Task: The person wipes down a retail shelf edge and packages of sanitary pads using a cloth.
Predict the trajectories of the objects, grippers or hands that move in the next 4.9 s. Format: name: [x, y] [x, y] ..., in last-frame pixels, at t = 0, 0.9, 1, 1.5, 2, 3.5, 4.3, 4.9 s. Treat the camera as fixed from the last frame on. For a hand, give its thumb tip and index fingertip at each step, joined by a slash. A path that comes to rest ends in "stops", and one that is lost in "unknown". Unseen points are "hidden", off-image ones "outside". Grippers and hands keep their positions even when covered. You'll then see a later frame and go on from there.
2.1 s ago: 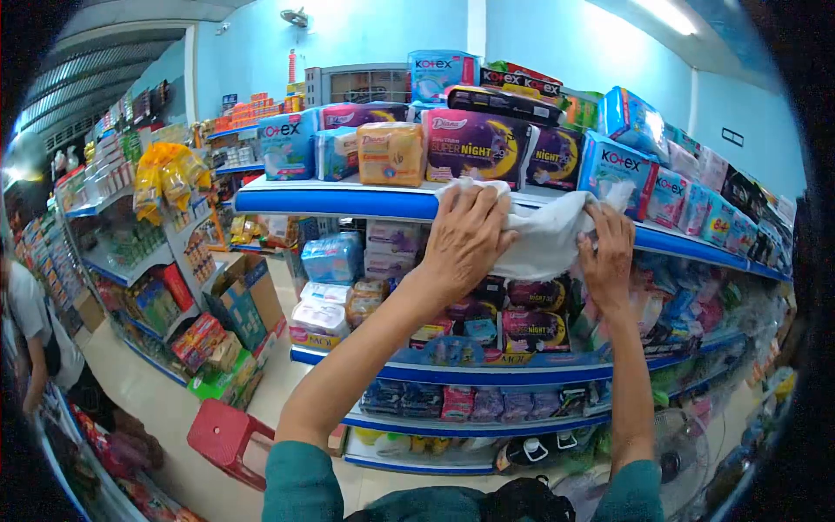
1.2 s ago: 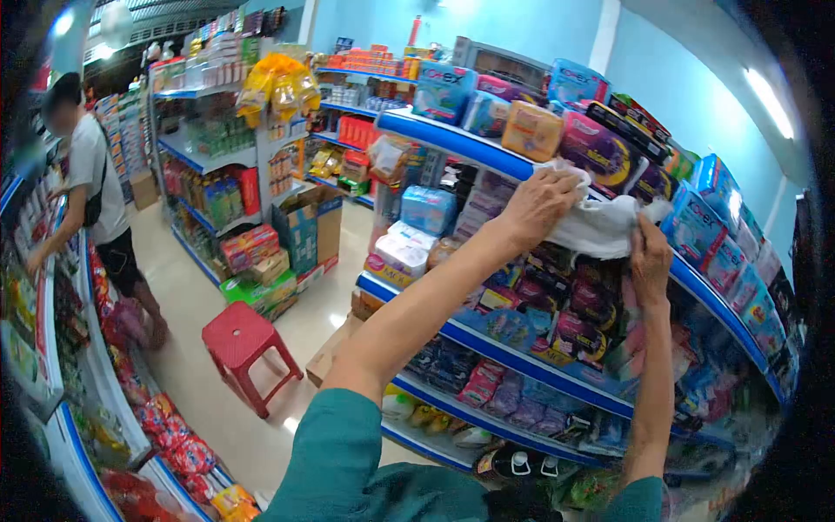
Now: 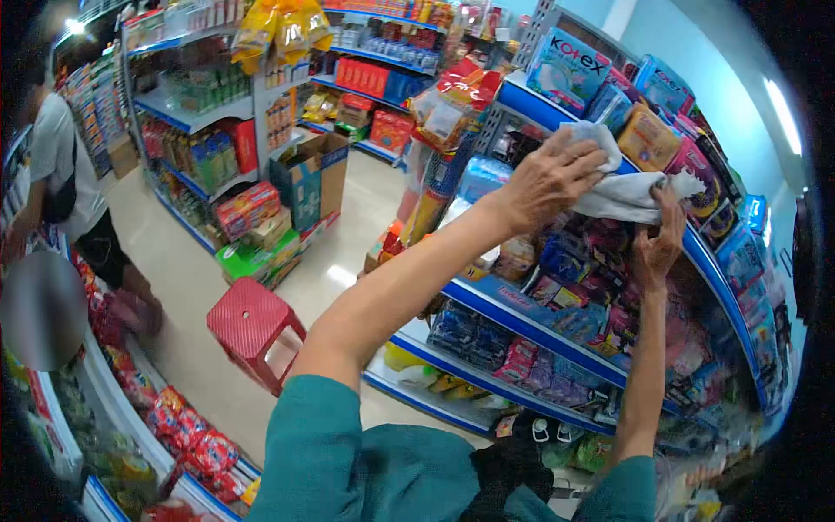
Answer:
white cleaning cloth: [620, 193] [552, 155] [556, 133] [553, 133] [488, 217] [449, 239] [439, 260] [446, 262]
left hand: [582, 187]/[602, 175] [510, 108]/[536, 108] [507, 84]/[528, 78] [502, 80]/[520, 74] [438, 183]/[453, 171] [426, 256]/[443, 229] [406, 274]/[416, 254] [408, 240]/[412, 234]
right hand: [647, 213]/[656, 187] [604, 192]/[597, 176] [609, 179]/[604, 161] [595, 177]/[598, 164] [525, 241]/[523, 234] [470, 275]/[459, 255] [447, 328]/[451, 299] [472, 293]/[481, 266]

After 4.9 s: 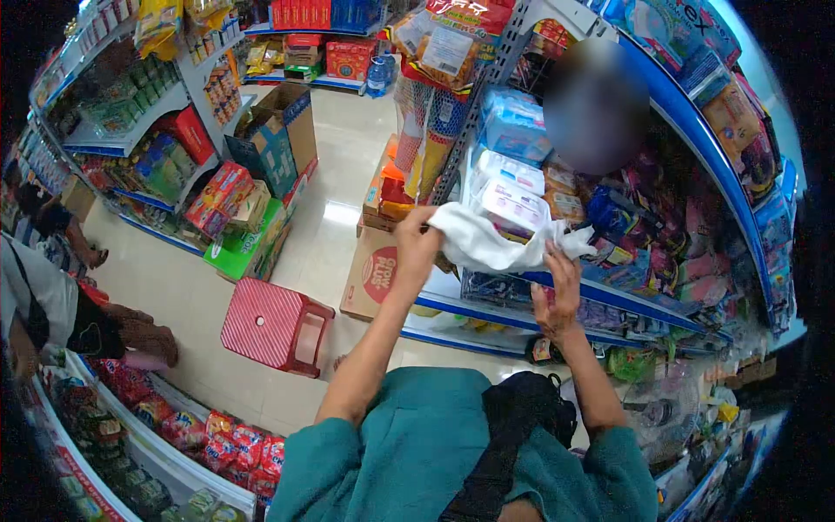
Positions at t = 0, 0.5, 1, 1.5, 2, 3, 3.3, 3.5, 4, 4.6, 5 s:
white cleaning cloth: [498, 248] [484, 268] [495, 271] [494, 276] [489, 260] [460, 190] [461, 190] [459, 177] [472, 165] [490, 150] [500, 148]
left hand: [440, 223]/[442, 211] [458, 274]/[469, 254] [456, 272]/[460, 263] [438, 277]/[442, 267] [466, 247]/[460, 226] [487, 153]/[479, 134] [486, 154]/[479, 137] [491, 146]/[485, 124] [497, 122]/[491, 100] [528, 154]/[524, 119] [533, 143]/[531, 114]
right hand: [536, 283]/[546, 255] [531, 310]/[533, 280] [551, 310]/[552, 282] [544, 309]/[539, 288] [514, 301]/[514, 276] [507, 230]/[510, 209] [516, 187]/[525, 159] [517, 161]/[535, 123] [514, 159]/[528, 121] [517, 158]/[535, 127] [520, 159]/[545, 126]

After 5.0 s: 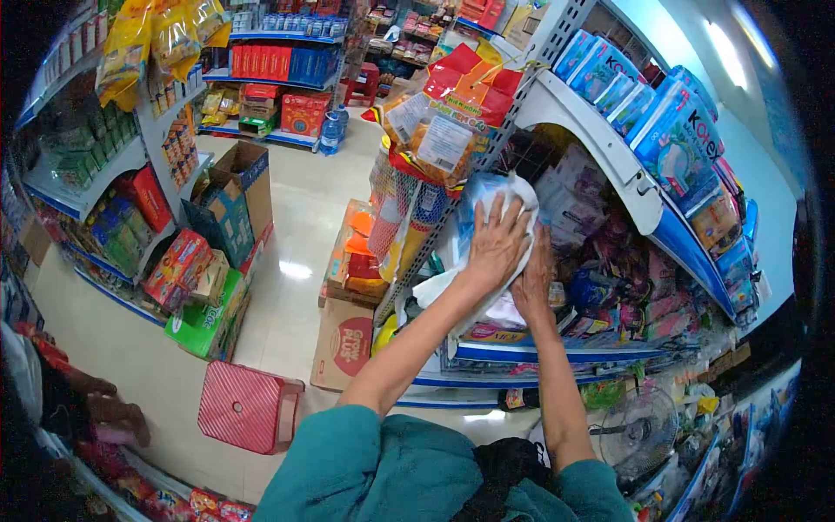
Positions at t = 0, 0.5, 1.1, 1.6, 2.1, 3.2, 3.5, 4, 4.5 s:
white cleaning cloth: [493, 248] [489, 276] [477, 302] [483, 290] [508, 291] [564, 253] [667, 224] [669, 195] [630, 175]
left hand: [525, 242]/[524, 213] [513, 300]/[511, 276] [483, 324]/[493, 309] [488, 324]/[500, 299] [490, 335]/[505, 305] [502, 292]/[529, 271] [619, 252]/[658, 243] [629, 211]/[665, 197] [587, 165]/[613, 150]
right hand: [512, 258]/[538, 225] [527, 257]/[540, 223] [530, 253]/[536, 225] [508, 302]/[509, 280] [558, 283]/[561, 265] [590, 292]/[587, 285] [710, 253]/[705, 249] [674, 235]/[680, 211] [648, 235]/[641, 212]

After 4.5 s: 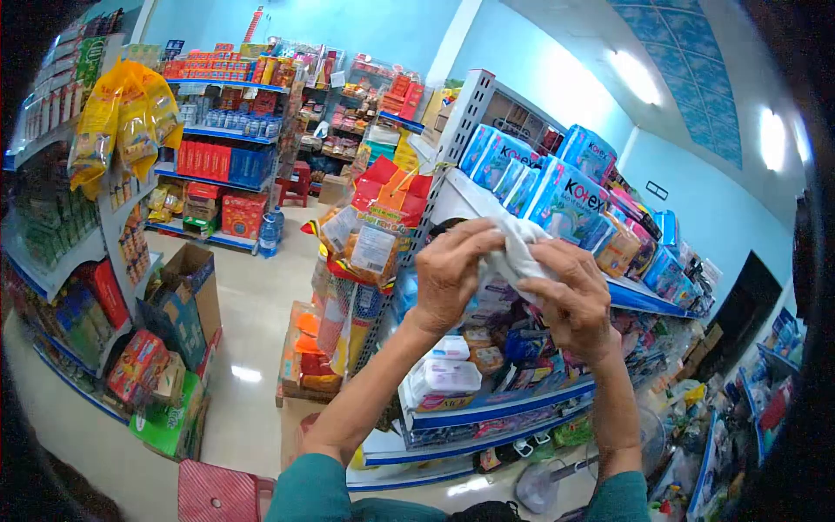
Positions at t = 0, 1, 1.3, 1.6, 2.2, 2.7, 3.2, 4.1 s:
white cleaning cloth: [514, 253] [509, 236] [494, 210] [481, 178] [518, 149] [493, 167] [492, 177] [580, 272]
left hand: [481, 253]/[499, 237] [487, 248]/[490, 211] [474, 211]/[481, 182] [462, 182]/[463, 177] [506, 158]/[500, 139] [478, 191]/[478, 177] [488, 203]/[491, 187] [555, 299]/[573, 260]
right hand: [536, 293]/[525, 279] [517, 288]/[520, 254] [503, 287]/[501, 250] [498, 284]/[496, 250] [561, 219]/[575, 170] [561, 219]/[574, 171] [560, 219]/[573, 171] [573, 217]/[585, 187]

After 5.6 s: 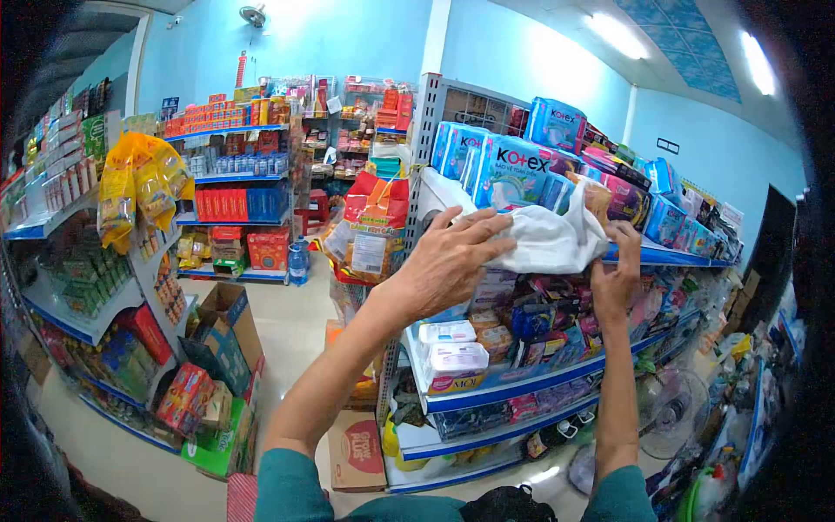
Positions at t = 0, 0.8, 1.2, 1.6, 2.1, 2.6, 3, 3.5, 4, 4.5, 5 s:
white cleaning cloth: [548, 239] [513, 233] [499, 235] [503, 240] [484, 294] [476, 315] [460, 303] [465, 294] [464, 291] [452, 274] [423, 235]
left hand: [476, 262]/[510, 244] [476, 257]/[494, 237] [477, 277]/[477, 244] [471, 267]/[472, 248] [467, 348]/[473, 326] [468, 377]/[470, 346] [431, 371]/[434, 344] [418, 370]/[431, 332] [411, 361]/[428, 327] [378, 322]/[403, 296] [376, 247]/[396, 233]
right hand: [603, 250]/[605, 232] [527, 259]/[537, 226] [514, 255]/[518, 226] [524, 253]/[525, 230] [526, 257]/[501, 240] [492, 252]/[478, 237] [489, 260]/[486, 235] [514, 248]/[498, 237] [509, 248]/[488, 240] [501, 255]/[487, 247] [456, 230]/[452, 229]

